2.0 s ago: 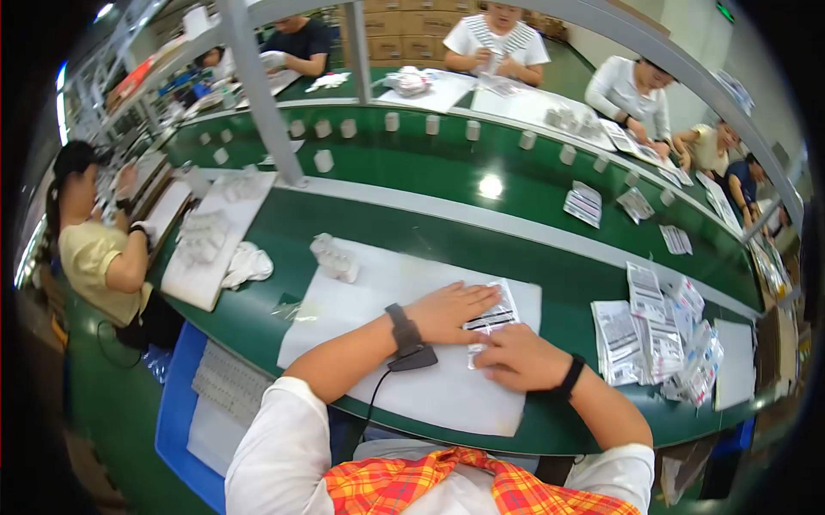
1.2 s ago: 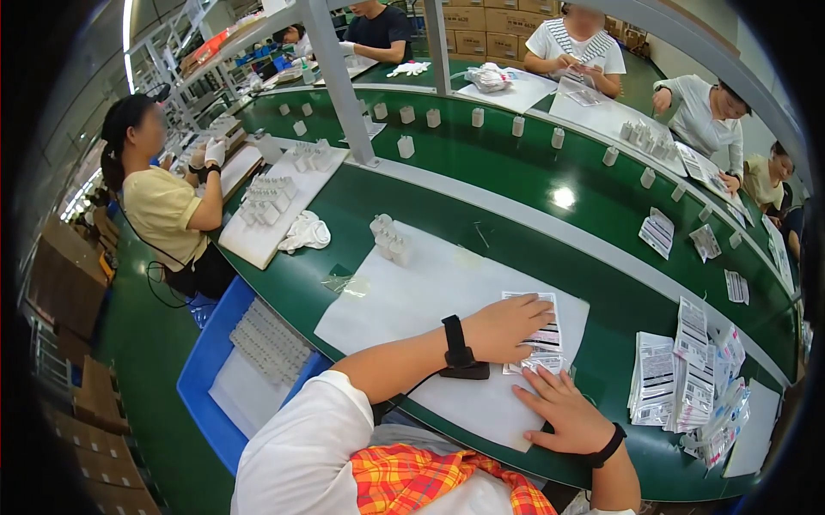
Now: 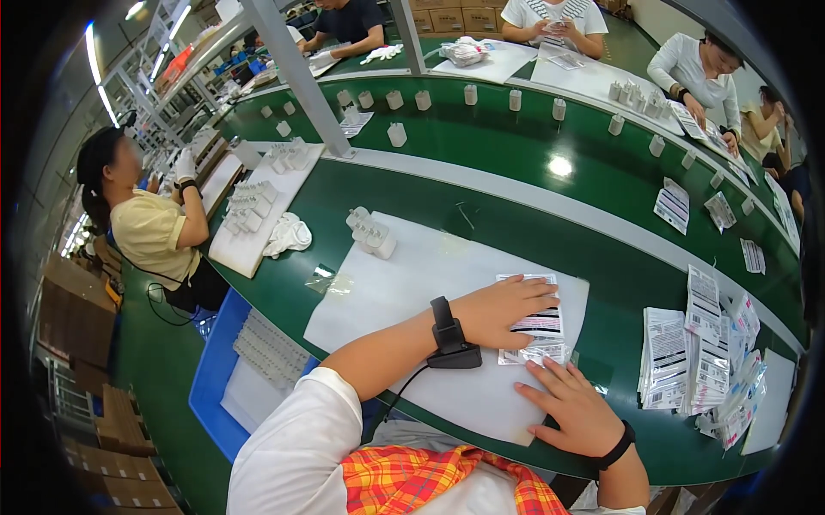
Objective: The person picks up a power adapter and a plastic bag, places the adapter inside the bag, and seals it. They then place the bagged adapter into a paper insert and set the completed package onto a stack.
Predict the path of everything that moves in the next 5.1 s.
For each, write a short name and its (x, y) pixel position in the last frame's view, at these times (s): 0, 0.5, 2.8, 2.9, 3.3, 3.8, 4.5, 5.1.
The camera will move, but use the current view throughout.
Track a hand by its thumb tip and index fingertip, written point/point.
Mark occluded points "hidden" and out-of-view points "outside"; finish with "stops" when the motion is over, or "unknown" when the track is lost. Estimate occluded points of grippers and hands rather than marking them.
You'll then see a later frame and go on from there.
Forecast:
printed plastic bag: (534, 319) (534, 319) hidden (534, 320) (541, 319) (546, 321) (552, 325) (563, 307)
white power adapter: (397, 134) (397, 134) (397, 134) (397, 134) (397, 134) (397, 134) (445, 131) (580, 304)

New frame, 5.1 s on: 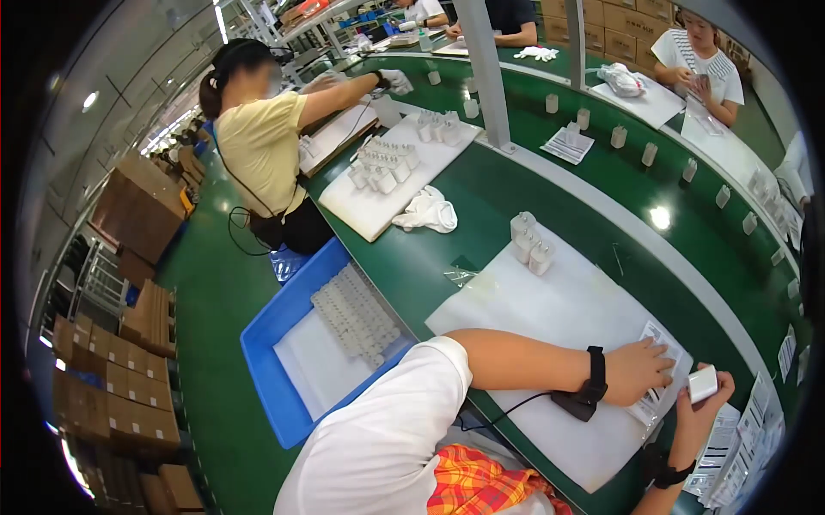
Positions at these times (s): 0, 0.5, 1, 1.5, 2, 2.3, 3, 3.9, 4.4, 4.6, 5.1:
printed plastic bag: (657, 373) (666, 353) (677, 381) (679, 371) (687, 390) (656, 416) (658, 413) (634, 412) (629, 404) (631, 410) (632, 413)
white power adapter: (701, 384) (662, 382) (656, 389) (649, 396) hidden hidden hidden hidden hidden hidden hidden
left hand: (638, 391)/(657, 380) (646, 387)/(665, 369) (658, 389)/(677, 360) (671, 365)/(672, 356) (660, 379)/(659, 379) (615, 444)/(614, 437) (619, 436)/(626, 430) (608, 439)/(617, 423) (604, 428)/(625, 411) (610, 428)/(634, 414) (606, 417)/(610, 409)
right hand: (682, 393)/(707, 370) (650, 401)/(678, 376) (679, 393)/(690, 376) (689, 384)/(683, 375) (689, 409)/(684, 399) (643, 460)/(635, 444) (617, 449)/(624, 442) unknown

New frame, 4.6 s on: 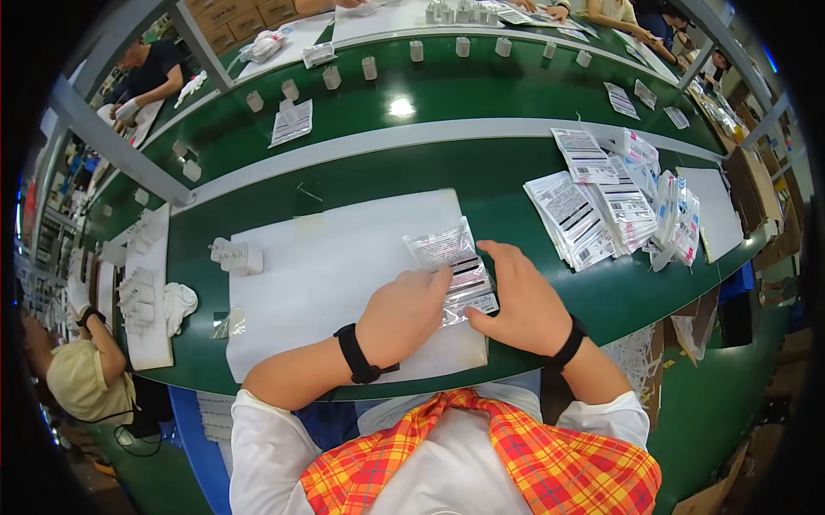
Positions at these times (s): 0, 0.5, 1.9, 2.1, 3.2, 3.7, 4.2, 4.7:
printed plastic bag: (452, 270) (458, 273) (563, 102) stops
printed plastic bag: hidden hidden (555, 197) (419, 229) (423, 252) stops
white power adapter: (289, 112) (289, 112) (289, 112) (289, 112) (364, 103) (398, 140) (403, 139) (437, 45)
printed plastic bag: (291, 124) (291, 124) (291, 124) (291, 124) (291, 124) (357, 112) (359, 111) (370, 33)
left hand: (435, 307)/(441, 277) (423, 302)/(417, 294) (412, 283)/(400, 285) (393, 240)/(394, 228) (426, 271)/(434, 241) stops
right hand: (479, 303)/(489, 244) (489, 262)/(495, 239) (556, 227)/(559, 212) (441, 252)/(436, 235) (349, 115)/(350, 92) (372, 142)/(362, 127) (378, 140)/(364, 122) (393, 47)/(399, 31)

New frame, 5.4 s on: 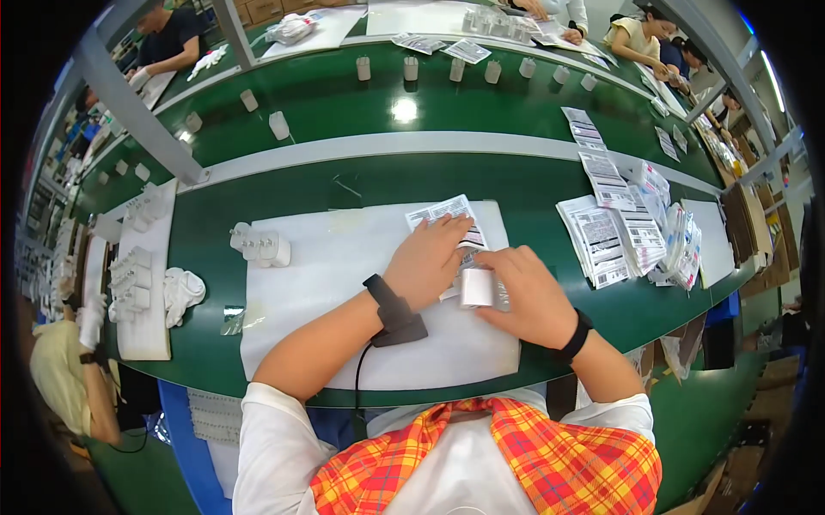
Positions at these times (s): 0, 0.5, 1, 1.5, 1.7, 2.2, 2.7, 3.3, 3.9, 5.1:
printed plastic bag: (451, 238) (448, 237) (446, 226) (463, 203) (474, 253) (480, 242) (462, 254) (464, 252) (484, 257) (485, 95)
white power adapter: (477, 286) (482, 241) (474, 238) hidden hidden hidden hidden hidden hidden hidden
thin white backing strip: hidden hidden hidden hidden hidden (463, 294) (534, 292) hidden hidden hidden
left hand: (460, 255)/(468, 223) (452, 258)/(461, 214) (440, 238)/(446, 221) (440, 222)/(445, 216) (445, 270)/(456, 258) (454, 282)/(470, 266) (449, 287)/(464, 267) (458, 290)/(465, 268) (467, 286)/(455, 263) (454, 248)/(458, 231)
right hand: (486, 304)/(487, 261) (474, 261)/(481, 241) (511, 237)/(497, 229) (500, 223)/(487, 222) (513, 259)/(496, 251) (470, 303)/(469, 296) (575, 306)/(574, 302) (631, 291)/(633, 288) (494, 235)/(491, 216) (463, 270)/(454, 260)

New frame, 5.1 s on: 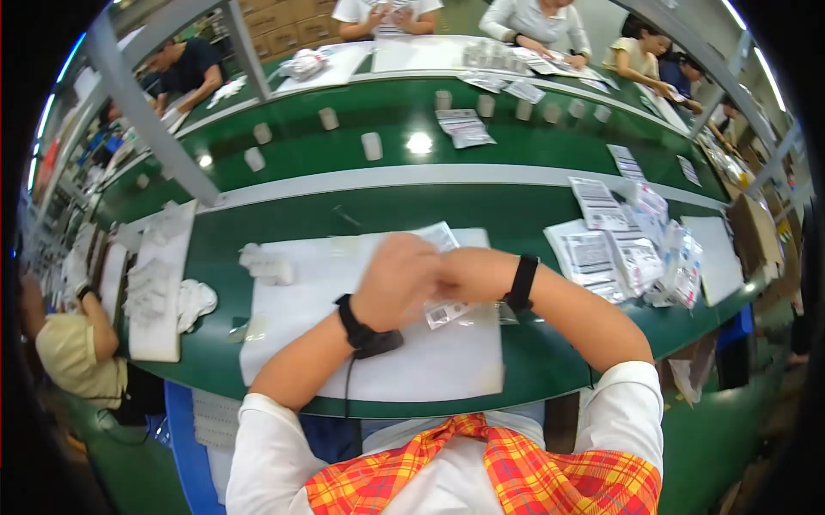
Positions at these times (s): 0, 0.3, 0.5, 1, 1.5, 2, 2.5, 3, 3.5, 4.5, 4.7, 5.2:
printed plastic bag: (440, 273) (439, 278) (443, 279) (444, 283) (430, 273) (427, 263) (449, 240) (472, 235) (461, 259) (467, 264) (462, 263) (469, 151)
white power adapter: (371, 145) (371, 145) (371, 145) (392, 144) (453, 266) (453, 263) (434, 266) hidden hidden hidden hidden hidden
left hand: (432, 270)/(436, 254) (435, 293)/(446, 263) (442, 299)/(453, 266) (445, 301)/(457, 271) (436, 290)/(444, 259) (437, 294)/(438, 249) (443, 266)/(443, 251) (440, 243)/(448, 235) (439, 296)/(457, 277) (447, 299)/(456, 279) (440, 294)/(447, 275) (430, 282)/(426, 273)
right hand: (446, 293)/(439, 284) (470, 365)/(445, 347) (496, 336)/(471, 322) (413, 131)/(416, 126) (466, 298)/(472, 251) (458, 291)/(463, 270) (486, 249)/(481, 246) (485, 247)/(478, 248) (462, 310)/(451, 300) (665, 339)/(672, 330) (506, 277)/(513, 257) (485, 145)/(485, 134)

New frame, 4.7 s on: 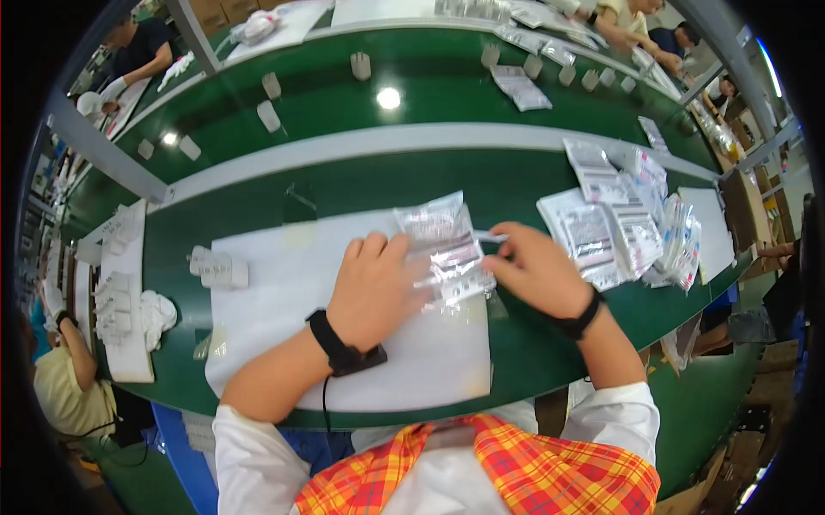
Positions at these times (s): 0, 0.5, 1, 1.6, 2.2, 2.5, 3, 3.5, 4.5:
printed plastic bag: (445, 250) (449, 114) (505, 90) stops
printed plastic bag: hidden hidden (577, 243) (412, 263) (431, 263) (423, 261) (416, 255) (408, 245) (415, 227)
white power adapter: (268, 116) (268, 116) (268, 116) (268, 116) (268, 116) (328, 113) (433, 235) (435, 269) (402, 264)
left hand: (420, 287)/(427, 266) (408, 272)/(403, 262) (403, 264)/(395, 257) (408, 261)/(413, 223) (432, 284)/(438, 250) (430, 287)/(441, 257) (414, 270)/(429, 242) (415, 268)/(426, 232) (399, 242)/(406, 221)
right hand: (495, 265)/(503, 240) (469, 109)/(468, 95) (587, 265)/(583, 250) (413, 278)/(404, 269) (361, 137)/(355, 120) (328, 126)/(332, 99) (435, 256)/(432, 209) (429, 292)/(437, 254) (451, 252)/(442, 225)

